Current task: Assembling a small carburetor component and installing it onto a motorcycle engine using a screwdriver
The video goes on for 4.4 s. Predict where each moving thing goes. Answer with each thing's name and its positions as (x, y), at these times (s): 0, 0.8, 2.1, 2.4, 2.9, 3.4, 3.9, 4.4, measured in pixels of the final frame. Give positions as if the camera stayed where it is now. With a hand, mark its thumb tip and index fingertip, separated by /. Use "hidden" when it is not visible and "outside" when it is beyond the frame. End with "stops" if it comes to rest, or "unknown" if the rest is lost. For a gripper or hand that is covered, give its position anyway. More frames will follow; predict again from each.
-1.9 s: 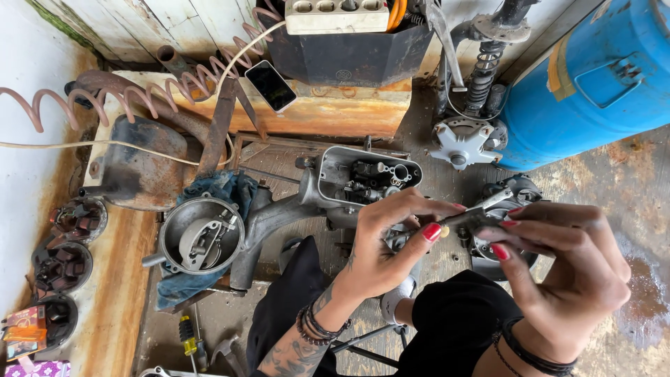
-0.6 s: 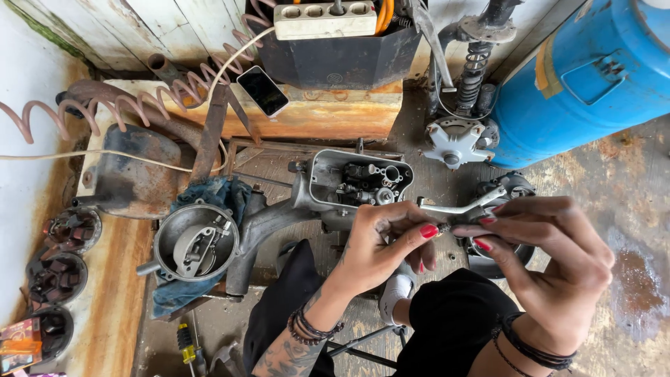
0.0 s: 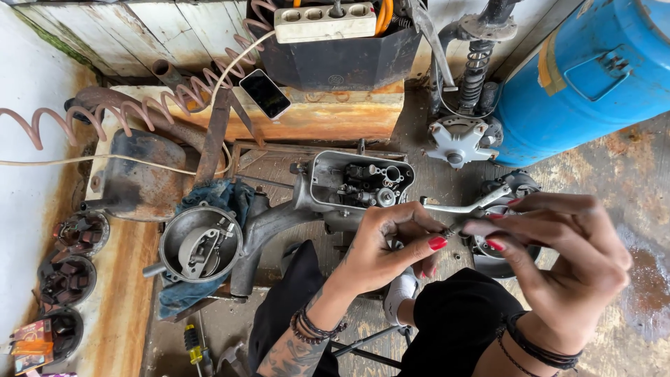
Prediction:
folded piece of dark sandpaper: (488, 226) (501, 228) (496, 223) (506, 225) (506, 237) (501, 224) (508, 232) (527, 215)
right hand: (486, 230)/(502, 216) (497, 235)/(507, 218) (498, 228)/(504, 212) (507, 224)/(518, 212) (505, 237)/(524, 228) (499, 220)/(526, 215) (506, 234)/(522, 223) (523, 209)/(540, 199)

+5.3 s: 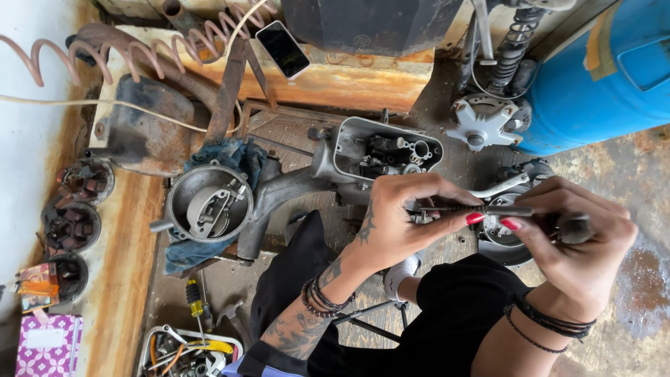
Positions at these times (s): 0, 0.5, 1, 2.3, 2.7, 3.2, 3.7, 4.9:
metal shaft with spiral section: (473, 210) (466, 207) (432, 175) (396, 166) (403, 180) (399, 177) (395, 175) (385, 168)
folded piece of dark sandpaper: (567, 227) (562, 218) (491, 194) (428, 167) (477, 153) (447, 152) (468, 192) (461, 182)
left hand: (476, 217)/(472, 203) (455, 211)/(455, 200) (424, 176)/(424, 155) (383, 184)/(387, 158) (392, 192)/(401, 177) (385, 174)/(409, 171) (407, 177)/(406, 164) (371, 164)/(366, 142)
right hand: (504, 219)/(517, 213) (509, 213)/(517, 208) (448, 204)/(452, 197) (420, 172)/(442, 162) (482, 166)/(494, 161) (456, 157)/(453, 157) (416, 175)/(419, 175) (408, 178)/(416, 184)

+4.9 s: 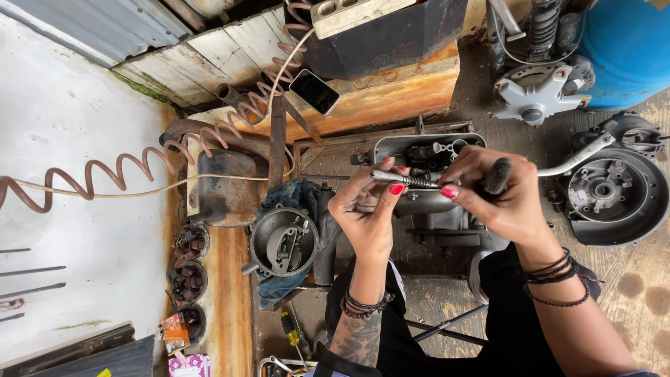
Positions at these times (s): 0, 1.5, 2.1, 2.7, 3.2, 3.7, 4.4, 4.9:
metal shaft with spiral section: (417, 182) (429, 184) (458, 183) (457, 178) (468, 180) (465, 176) (452, 170) (455, 176)
folded piece of dark sandpaper: (496, 177) (514, 187) (548, 190) (550, 175) (547, 177) (530, 178) (465, 174) (480, 176)
left hand: (403, 182)/(393, 165) (404, 194)/(392, 185) (439, 193)/(430, 187) (434, 190)/(427, 184) (438, 192)/(431, 187) (439, 188)/(436, 162) (431, 192)/(427, 176) (433, 193)/(427, 180)
right hand: (441, 186)/(452, 190) (453, 184)/(456, 181) (475, 180)/(480, 182) (489, 176)/(489, 161) (476, 186)/(478, 170) (464, 178)/(511, 130) (461, 189)/(493, 164) (476, 196)/(509, 170)

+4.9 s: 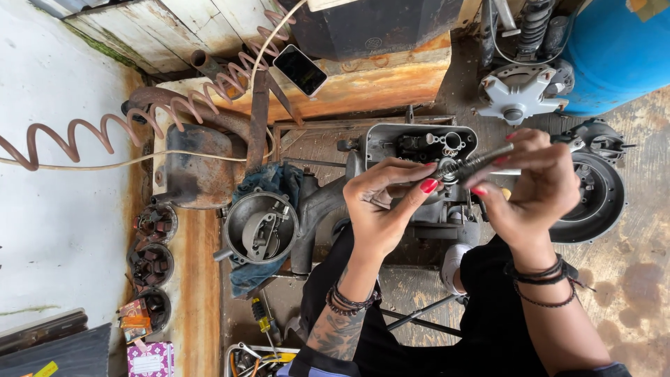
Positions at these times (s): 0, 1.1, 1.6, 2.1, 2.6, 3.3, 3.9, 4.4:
metal shaft with spiral section: (461, 169) (459, 182) (437, 164) (438, 158) (440, 159) (437, 166) (431, 169) (432, 170)
folded piece of dark sandpaper: (484, 171) (473, 159) (510, 158) (473, 162) (457, 168) (550, 172) (515, 173) (515, 176)
left hand: (435, 185)/(430, 170) (441, 185)/(430, 172) (424, 175)/(412, 168) (431, 172)/(418, 171) (428, 172)/(417, 170) (424, 173)/(411, 158) (422, 169)/(414, 145) (423, 169)/(414, 142)
right hand: (479, 191)/(513, 166) (470, 170)/(478, 183) (510, 163)/(523, 156) (463, 162)/(495, 169) (451, 174)/(479, 178) (473, 164)/(482, 168) (445, 171)/(442, 173) (446, 175)/(442, 176)

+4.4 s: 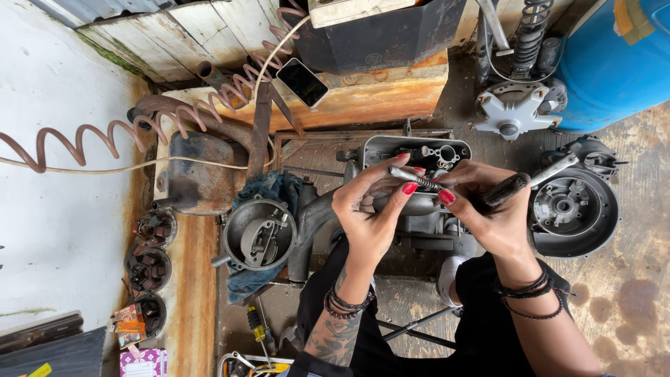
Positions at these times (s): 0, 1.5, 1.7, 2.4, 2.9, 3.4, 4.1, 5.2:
folded piece of dark sandpaper: (504, 191) (497, 188) (493, 180) (470, 170) (464, 172) (475, 164) (459, 168) (475, 161)
left hand: (417, 182)/(408, 156) (419, 179)/(410, 142) (422, 185)/(415, 152) (436, 189)/(435, 168) (434, 188)/(431, 170) (430, 185)/(439, 172) (426, 188)/(431, 156) (426, 185)/(429, 163)
right hand: (439, 188)/(435, 189) (435, 189)/(432, 177) (450, 191)/(450, 153) (470, 171)/(480, 165) (459, 173)/(478, 170) (474, 161)/(489, 159) (458, 170)/(473, 168) (481, 170)/(480, 163)

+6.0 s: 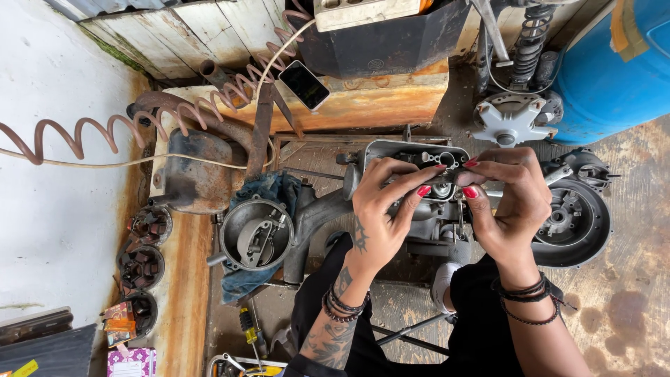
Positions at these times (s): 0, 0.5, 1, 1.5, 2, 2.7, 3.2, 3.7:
metal shaft with spiral section: (431, 182) (425, 181) (428, 180) (432, 180) (430, 181) (435, 185) (416, 179) (425, 181)
folded piece of dark sandpaper: (470, 179) (459, 179) (464, 176) (464, 175) (467, 181) (469, 185) (453, 184) (461, 175)
left hand: (417, 186)/(437, 164) (416, 185)/(428, 169) (416, 183)/(428, 166) (417, 181)/(430, 168) (415, 184)/(430, 167) (425, 191)/(439, 171) (410, 184)/(418, 167) (420, 185)/(423, 173)
right hand: (469, 183)/(469, 175) (456, 180)/(460, 171) (471, 178)/(465, 170) (470, 176)/(466, 170) (466, 184)/(471, 176) (469, 187)/(473, 180) (451, 190)/(456, 177) (459, 177)/(464, 168)

